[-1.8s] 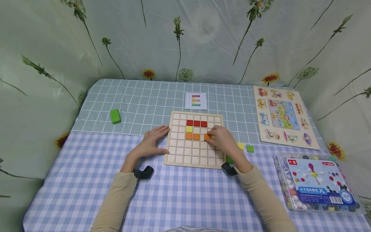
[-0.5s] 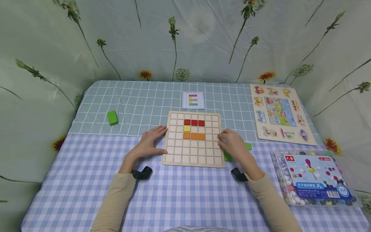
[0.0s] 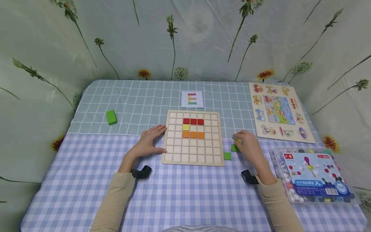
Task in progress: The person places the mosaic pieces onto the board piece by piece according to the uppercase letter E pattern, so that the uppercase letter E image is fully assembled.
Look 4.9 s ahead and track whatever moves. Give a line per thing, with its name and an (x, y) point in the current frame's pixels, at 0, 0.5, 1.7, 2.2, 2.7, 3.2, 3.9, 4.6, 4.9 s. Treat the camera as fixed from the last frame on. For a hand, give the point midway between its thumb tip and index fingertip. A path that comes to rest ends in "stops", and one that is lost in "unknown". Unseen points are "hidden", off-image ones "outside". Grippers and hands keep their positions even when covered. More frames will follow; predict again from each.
yellow square tile: (238, 141) (237, 142) (225, 139) (204, 140) (191, 142) (187, 142) stops
right hand: (233, 140) (237, 141) (225, 140) (204, 141) (190, 143) (187, 143) (186, 143) (209, 145) (219, 147)

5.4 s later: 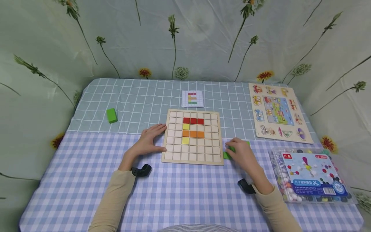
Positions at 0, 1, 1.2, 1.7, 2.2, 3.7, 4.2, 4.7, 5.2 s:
green square tile: (227, 155) (227, 154) (225, 151) (209, 148) (193, 148) (185, 148) stops
right hand: (225, 148) (226, 155) (223, 152) (207, 150) (191, 150) (200, 146) (225, 146) (232, 146) (233, 150)

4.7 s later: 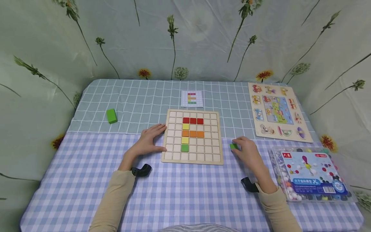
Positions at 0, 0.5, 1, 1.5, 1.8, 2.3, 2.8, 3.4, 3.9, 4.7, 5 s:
green square tile: (234, 147) (233, 148) (229, 147) (207, 147) (198, 148) (195, 148) stops
right hand: (232, 146) (233, 149) (228, 148) (206, 149) (197, 149) (194, 149) (192, 149) (203, 147) (233, 143) (245, 143) (245, 143)

